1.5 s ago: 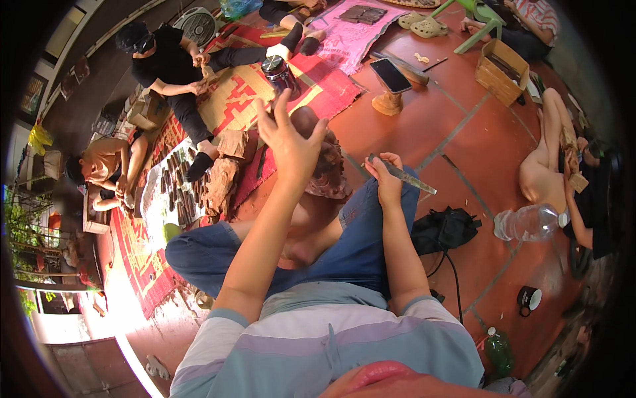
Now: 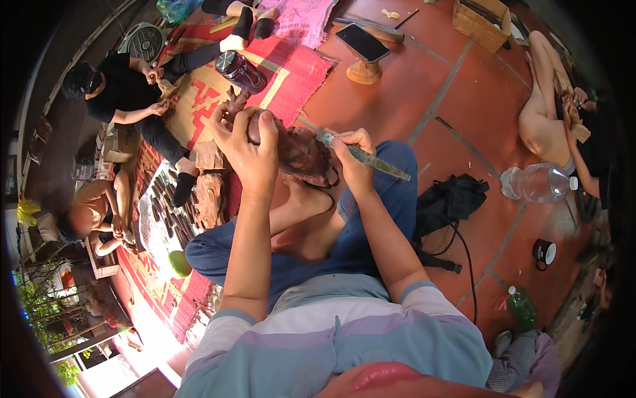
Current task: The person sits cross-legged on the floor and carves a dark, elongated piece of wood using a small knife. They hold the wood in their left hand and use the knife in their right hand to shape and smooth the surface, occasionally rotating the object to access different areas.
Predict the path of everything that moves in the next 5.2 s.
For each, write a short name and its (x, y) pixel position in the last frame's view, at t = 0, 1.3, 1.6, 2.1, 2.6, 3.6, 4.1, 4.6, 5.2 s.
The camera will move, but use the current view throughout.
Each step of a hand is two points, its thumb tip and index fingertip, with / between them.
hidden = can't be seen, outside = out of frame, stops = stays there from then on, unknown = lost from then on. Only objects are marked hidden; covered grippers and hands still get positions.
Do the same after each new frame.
dark wooden carved figurine: (291, 147) (296, 143) (277, 147) (294, 143) (292, 145) (276, 146) (268, 150) (257, 155) (239, 162)
flat metal carving knife: (360, 154) (394, 140) (394, 143) (379, 150) (373, 146) (370, 145) hidden hidden (390, 125)
left hand: (268, 114)/(257, 109) (292, 176)/(270, 155) (300, 147)/(290, 117) (295, 141)/(301, 132) (304, 158)/(291, 135) (291, 135)/(299, 122) (293, 142)/(291, 121) (291, 140)/(295, 128) (299, 205)/(304, 200)
right hand: (333, 137)/(341, 139) (377, 132)/(379, 126) (372, 135)/(371, 128) (369, 146)/(366, 142) (368, 132)/(368, 133) (367, 132)/(366, 133) (370, 136)/(369, 137) (370, 131)/(369, 132) (351, 118)/(357, 115)

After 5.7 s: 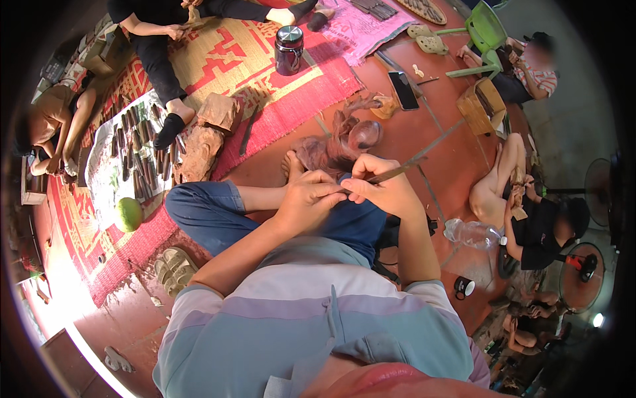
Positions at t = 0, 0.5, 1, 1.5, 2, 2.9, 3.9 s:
dark wooden carved figurine: (342, 145) (342, 145) (351, 142) stops
flat metal carving knife: (388, 175) (387, 176) (402, 129) (382, 122) (391, 107) (382, 118) (378, 108)
left hand: (339, 198)/(340, 187) (359, 204)/(365, 209) (358, 153)/(338, 108) (361, 156)/(339, 114) (362, 156)/(342, 116) (361, 155)/(342, 115) (357, 154)/(337, 114)
right hand: (346, 184)/(356, 180) (377, 151)/(382, 139) (380, 126)/(381, 119) (363, 127)/(363, 121) (368, 118)/(365, 111) (366, 129)/(365, 128) (361, 126)/(362, 121)

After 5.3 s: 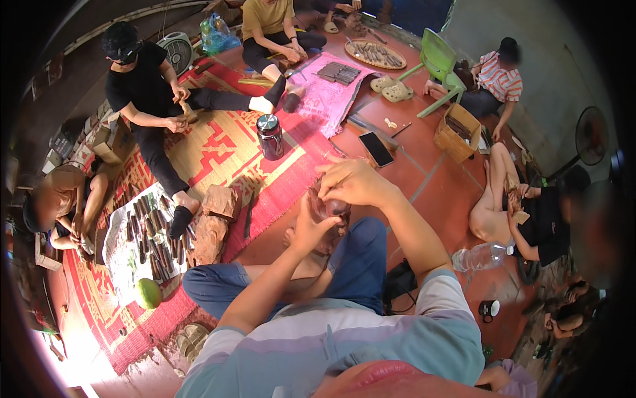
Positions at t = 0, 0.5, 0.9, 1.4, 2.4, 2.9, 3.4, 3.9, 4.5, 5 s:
flat metal carving knife: (340, 181) (342, 190) (341, 185) (338, 195) (335, 182) (331, 202) (342, 187) (333, 202) (342, 184) (349, 175)

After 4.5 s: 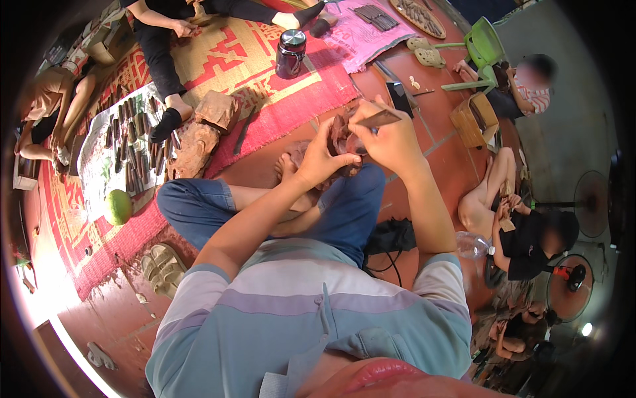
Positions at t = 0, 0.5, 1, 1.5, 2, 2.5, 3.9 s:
flat metal carving knife: (375, 120) (384, 114) (367, 121) (359, 137) (365, 131) (367, 118) (365, 109)

